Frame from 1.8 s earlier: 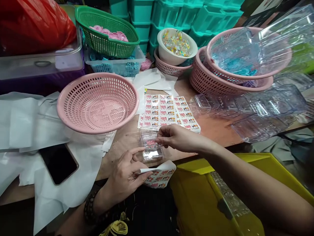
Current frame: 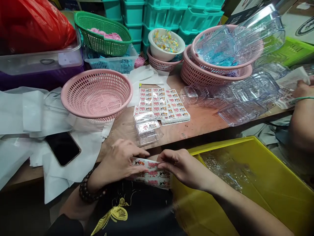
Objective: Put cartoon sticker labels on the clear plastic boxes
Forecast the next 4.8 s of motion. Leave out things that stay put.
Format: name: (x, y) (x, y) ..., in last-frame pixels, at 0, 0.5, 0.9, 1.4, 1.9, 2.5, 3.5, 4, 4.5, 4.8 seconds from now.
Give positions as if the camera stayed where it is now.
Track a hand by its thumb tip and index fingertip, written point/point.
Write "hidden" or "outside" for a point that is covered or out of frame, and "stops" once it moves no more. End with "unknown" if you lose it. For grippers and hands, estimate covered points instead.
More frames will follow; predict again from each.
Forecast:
clear plastic box: (148, 128) (148, 128) (148, 128) (148, 128) (150, 127) (149, 126) (146, 124) (142, 124) stops
cartoon sticker sheet: (151, 174) (149, 168) (148, 168) (152, 142) (152, 138) (150, 141) (157, 166) (135, 174) (149, 165) (150, 167)
left hand: (146, 164)/(147, 155) (149, 160)/(147, 159) (143, 159)/(144, 158) (141, 141)/(142, 144) (141, 137)/(143, 139) (141, 137)/(138, 141) (147, 161)/(147, 161) (137, 166)/(137, 163) (146, 160)/(145, 148) (150, 160)/(149, 149)
right hand: (159, 162)/(159, 166) (160, 153)/(159, 155) (173, 128)/(170, 131) (143, 111)/(151, 114) (145, 112)/(151, 114) (150, 113)/(154, 108) (158, 122)/(152, 115) (151, 138)/(140, 132) (154, 163)/(154, 159) (155, 159)/(152, 158)

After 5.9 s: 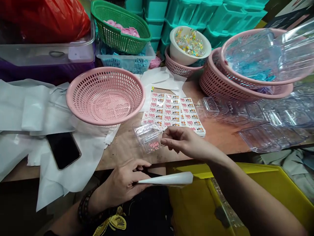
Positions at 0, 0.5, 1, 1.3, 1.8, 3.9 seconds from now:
clear plastic box: (149, 137) (149, 137) (149, 137) (149, 137) (148, 134) outside
cartoon sticker sheet: (166, 180) (164, 172) (165, 168) (163, 168) (164, 169) (180, 203)
left hand: (148, 181)/(153, 180) (146, 173)/(152, 173) (148, 170)/(153, 169) (145, 169)/(150, 169) (148, 171)/(152, 171) (180, 198)/(166, 181)
right hand: (157, 139)/(165, 142) (152, 138)/(162, 140) (153, 138)/(163, 140) (153, 138)/(162, 140) (152, 140)/(163, 140) outside

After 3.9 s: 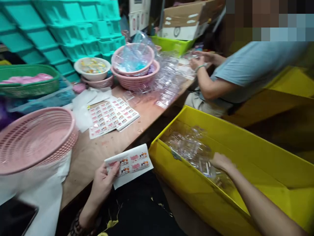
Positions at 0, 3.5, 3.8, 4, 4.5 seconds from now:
cartoon sticker sheet: (130, 165) hidden hidden (115, 189) (92, 200)
clear plastic box: hidden hidden (163, 75) (128, 134) (97, 149)

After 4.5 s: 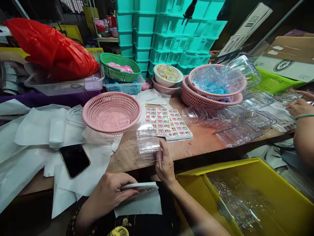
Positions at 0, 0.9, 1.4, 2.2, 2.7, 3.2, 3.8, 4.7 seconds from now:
cartoon sticker sheet: (139, 198) (146, 189) (148, 200) (150, 178) (152, 180) (147, 178) (152, 186) (155, 184)
cartoon sticker label: hidden hidden (164, 183) (147, 151) stops
left hand: (136, 189)/(139, 189) (146, 180)/(143, 181) (147, 187)/(140, 185) (136, 171)/(138, 174) (139, 173)/(141, 176) (140, 174)/(141, 176) (149, 177)/(149, 175) (149, 177)/(150, 180)
right hand: (158, 150)/(158, 138) (155, 177)/(155, 175) (171, 174)/(168, 176) (148, 147)/(151, 149) (147, 146)/(150, 149) (154, 162)/(156, 148) (154, 175)/(153, 176) unknown

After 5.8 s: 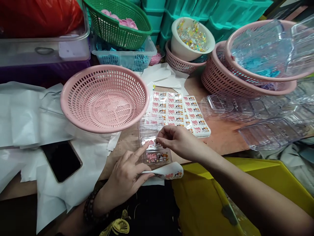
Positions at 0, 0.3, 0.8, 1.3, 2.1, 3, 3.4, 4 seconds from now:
cartoon sticker sheet: (162, 173) (162, 177) (158, 207) (153, 212) (161, 178) (167, 173) (162, 175) (159, 170)
clear plastic box: (153, 128) (153, 128) (153, 128) (153, 128) (153, 128) (154, 124) (156, 125) (156, 118)
clear plastic box: (156, 151) (156, 151) (154, 146) (154, 146) (154, 146) (156, 137) stops
left hand: (151, 171)/(149, 174) (149, 173)/(148, 175) (164, 206)/(158, 187) (159, 203)/(158, 202) (152, 165)/(151, 161) (156, 149)/(154, 148) (152, 151)/(153, 150) (155, 156)/(155, 156)
right hand: (156, 138)/(159, 142) (167, 148)/(173, 135) (170, 204)/(173, 202) (178, 204)/(173, 198) (152, 120)/(160, 121) (151, 119)/(155, 122) (157, 119)/(162, 109) (157, 115)/(159, 103)

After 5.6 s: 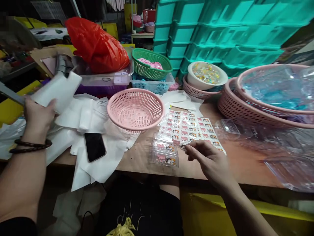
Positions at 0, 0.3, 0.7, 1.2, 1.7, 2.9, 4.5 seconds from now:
cartoon sticker sheet: (56, 93) (75, 105) (75, 105) (75, 105) (75, 105) hidden hidden
clear plastic box: (165, 136) (165, 136) (165, 136) (167, 136) (168, 138) (227, 205) hidden
clear plastic box: (165, 155) (165, 155) (167, 154) (167, 154) (168, 155) (218, 231) hidden
cartoon sticker label: (166, 160) (166, 160) (166, 160) (166, 160) (166, 160) outside hidden
cartoon sticker label: (165, 147) (165, 147) (165, 147) (165, 147) (165, 147) (230, 229) hidden
cartoon sticker label: (179, 145) (170, 136) (166, 135) (166, 135) (166, 136) (227, 205) hidden
left hand: (62, 97)/(59, 101) (100, 134)/(98, 120) (157, 145)/(156, 132) (158, 145)/(156, 130) (159, 146)/(162, 134) (198, 202)/(216, 187) (221, 152)/(213, 133)
right hand: (184, 144)/(188, 148) (173, 135)/(179, 140) (165, 133)/(175, 137) (168, 135)/(176, 136) (170, 136)/(174, 136) outside/(261, 215) unknown

